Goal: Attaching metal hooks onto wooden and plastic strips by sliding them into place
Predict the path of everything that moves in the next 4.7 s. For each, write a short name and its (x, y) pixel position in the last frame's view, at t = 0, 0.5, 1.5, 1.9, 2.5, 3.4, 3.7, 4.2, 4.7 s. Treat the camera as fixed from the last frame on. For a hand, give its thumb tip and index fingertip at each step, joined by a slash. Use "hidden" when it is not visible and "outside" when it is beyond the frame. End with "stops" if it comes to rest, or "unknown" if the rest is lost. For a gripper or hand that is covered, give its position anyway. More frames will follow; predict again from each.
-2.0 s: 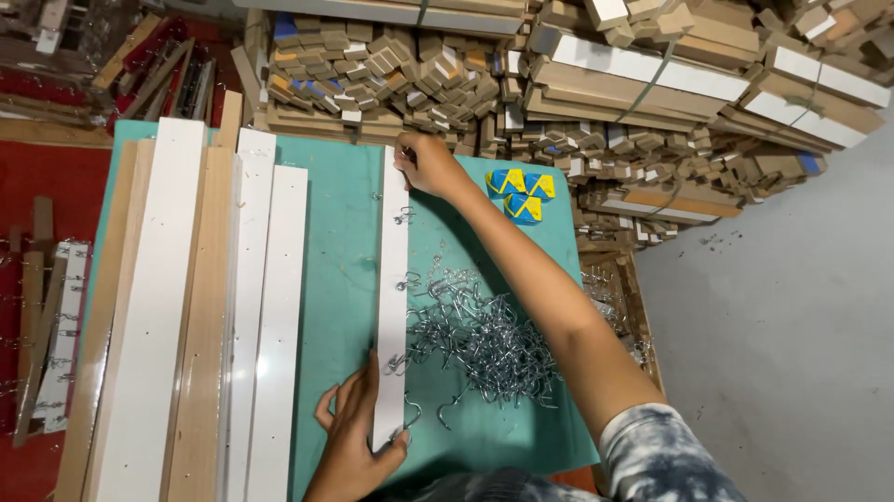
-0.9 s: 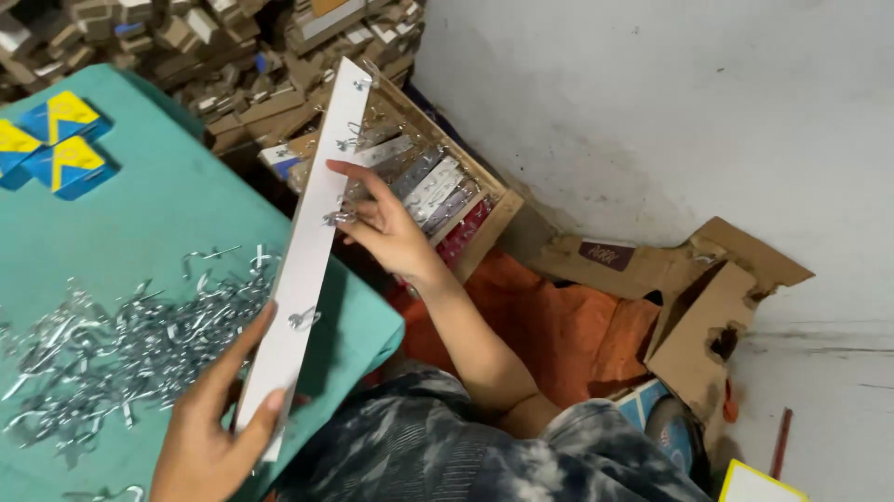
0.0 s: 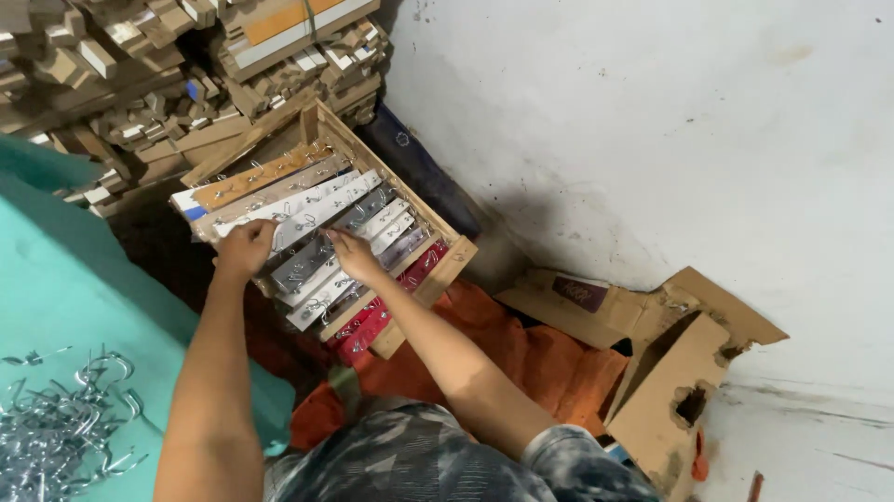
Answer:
left hand: (276, 221)/(275, 225) (281, 270)/(281, 238) outside outside unknown
right hand: (326, 227)/(314, 231) (302, 278)/(295, 246) outside outside outside outside outside outside outside

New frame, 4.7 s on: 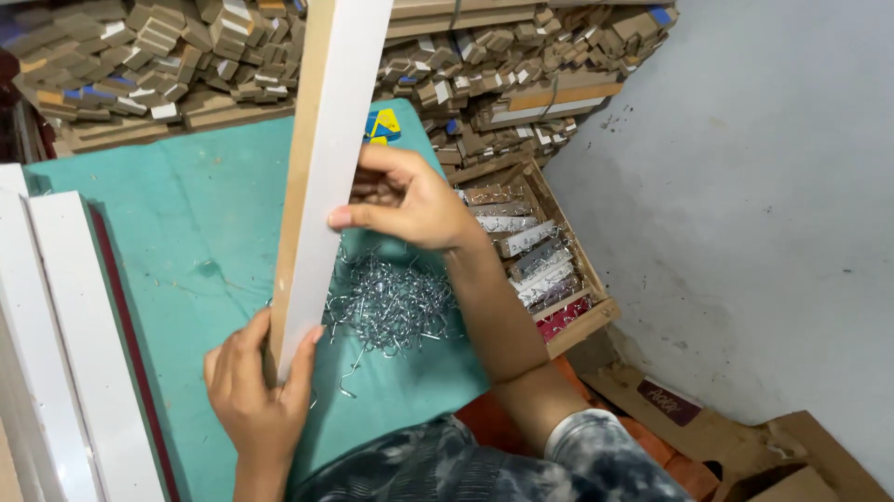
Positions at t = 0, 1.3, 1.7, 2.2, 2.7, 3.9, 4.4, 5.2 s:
white-faced wooden strip: (326, 153) (223, 287) (223, 279) (242, 282) (255, 276) (257, 275) (255, 273) (259, 281)
small metal screw eye: hidden hidden hidden hidden hidden hidden (277, 197) (236, 195)
left hand: (314, 330)/(273, 315) (269, 393)/(199, 358) (268, 371)/(224, 342) (284, 362)/(249, 329) (306, 354)/(265, 325) (203, 223)/(197, 193) (225, 225)/(207, 196) (255, 243)/(206, 198)
right hand: (334, 223)/(320, 179) (258, 374)/(232, 310) (333, 316)/(299, 303) (378, 282)/(386, 242) (398, 257)/(392, 248) (322, 228)/(321, 224) (277, 193)/(267, 189) (238, 191)/(233, 186)

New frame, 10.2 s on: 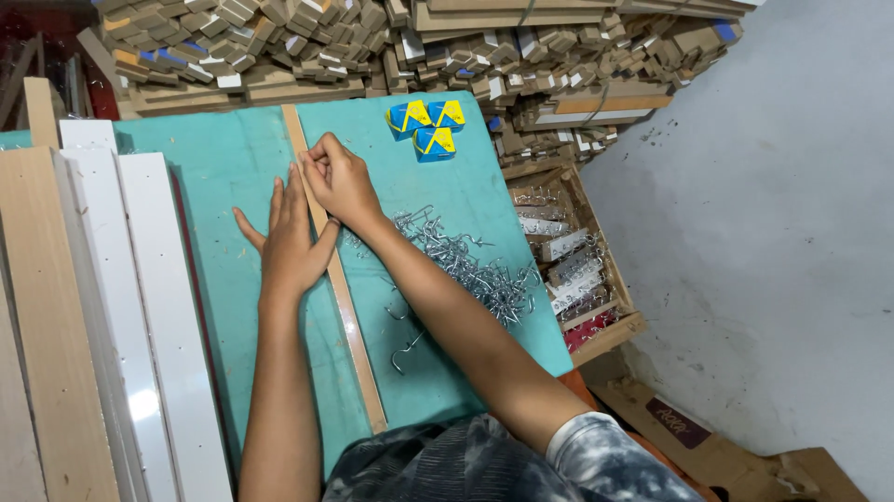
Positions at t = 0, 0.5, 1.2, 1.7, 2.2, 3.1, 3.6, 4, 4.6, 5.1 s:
right hand: (304, 161)/(311, 160) (300, 161)/(310, 164) (299, 163)/(289, 147) (300, 157)/(300, 155) (299, 172)/(303, 153) (293, 164)/(297, 156) (293, 167)/(299, 162) (300, 171)/(298, 155) (302, 175)/(290, 157) (306, 167)/(309, 163)

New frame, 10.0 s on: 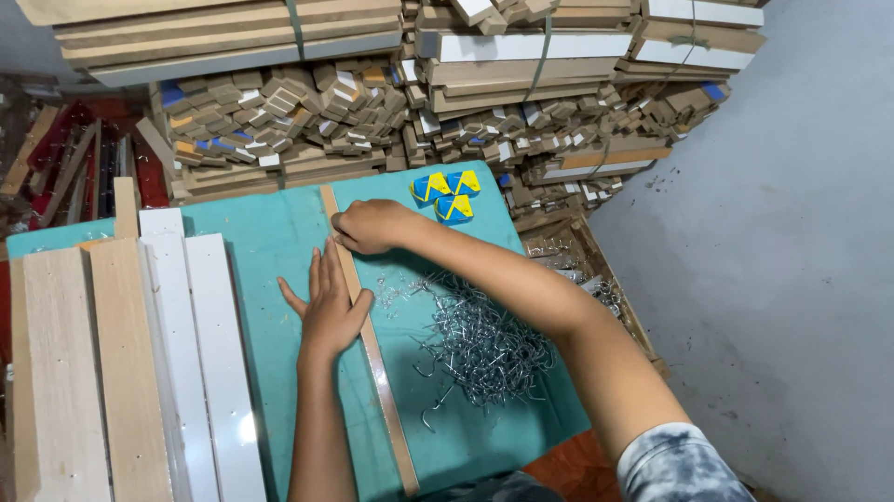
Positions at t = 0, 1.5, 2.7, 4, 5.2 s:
white-faced wooden strip: (369, 335) (368, 337) (364, 336) (364, 304) (364, 300)
left hand: (367, 295)/(331, 242) (366, 301)/(331, 250) (361, 298)/(326, 245) (359, 280)/(333, 243) (421, 422)/(373, 359)
right hand: (339, 238)/(347, 234) (343, 242)/(340, 228) (381, 237)/(380, 250) (393, 312)/(388, 307) (403, 395)/(397, 392)

